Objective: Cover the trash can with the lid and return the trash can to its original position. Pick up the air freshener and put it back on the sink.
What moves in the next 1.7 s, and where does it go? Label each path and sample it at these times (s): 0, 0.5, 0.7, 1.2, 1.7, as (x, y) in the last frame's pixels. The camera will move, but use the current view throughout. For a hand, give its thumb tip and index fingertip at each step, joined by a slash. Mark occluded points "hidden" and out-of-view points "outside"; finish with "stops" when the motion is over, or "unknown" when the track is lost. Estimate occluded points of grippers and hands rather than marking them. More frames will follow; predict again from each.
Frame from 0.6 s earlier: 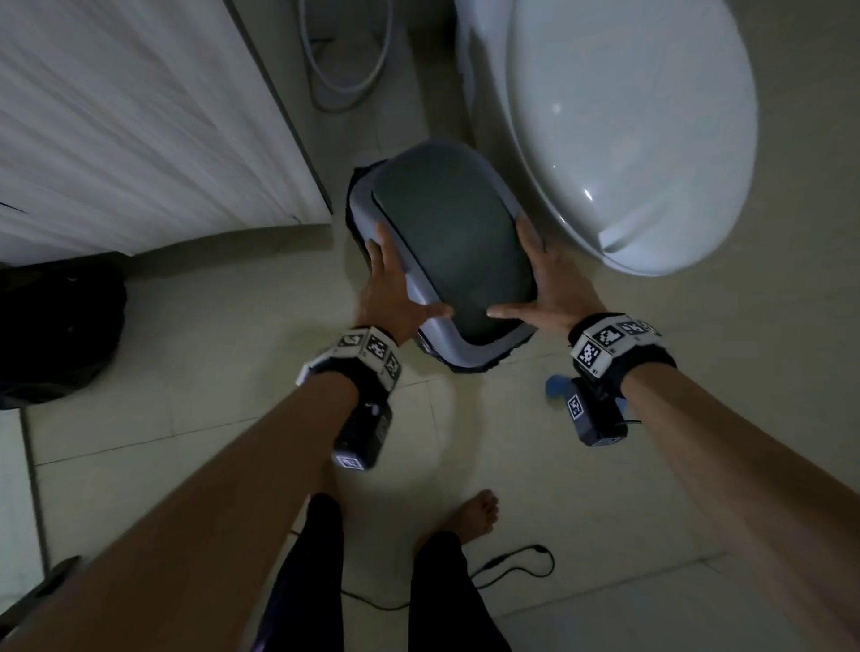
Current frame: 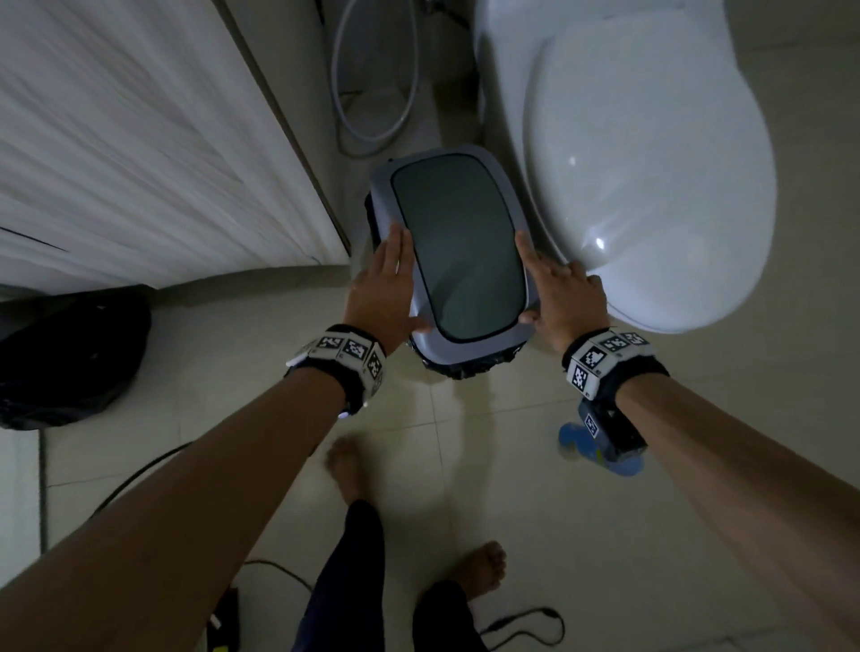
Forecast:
gray trash can with dark green lid: (454, 255) (441, 173) (437, 158) stops
left hand: (433, 324)/(401, 231) (397, 216)/(387, 140) (390, 193)/(384, 122) (386, 328)/(364, 272) (391, 451)/(393, 444)
right hand: (525, 317)/(525, 230) (497, 231)/(507, 141) (492, 215)/(502, 125) (498, 266)/(538, 217) (615, 444)/(684, 440)

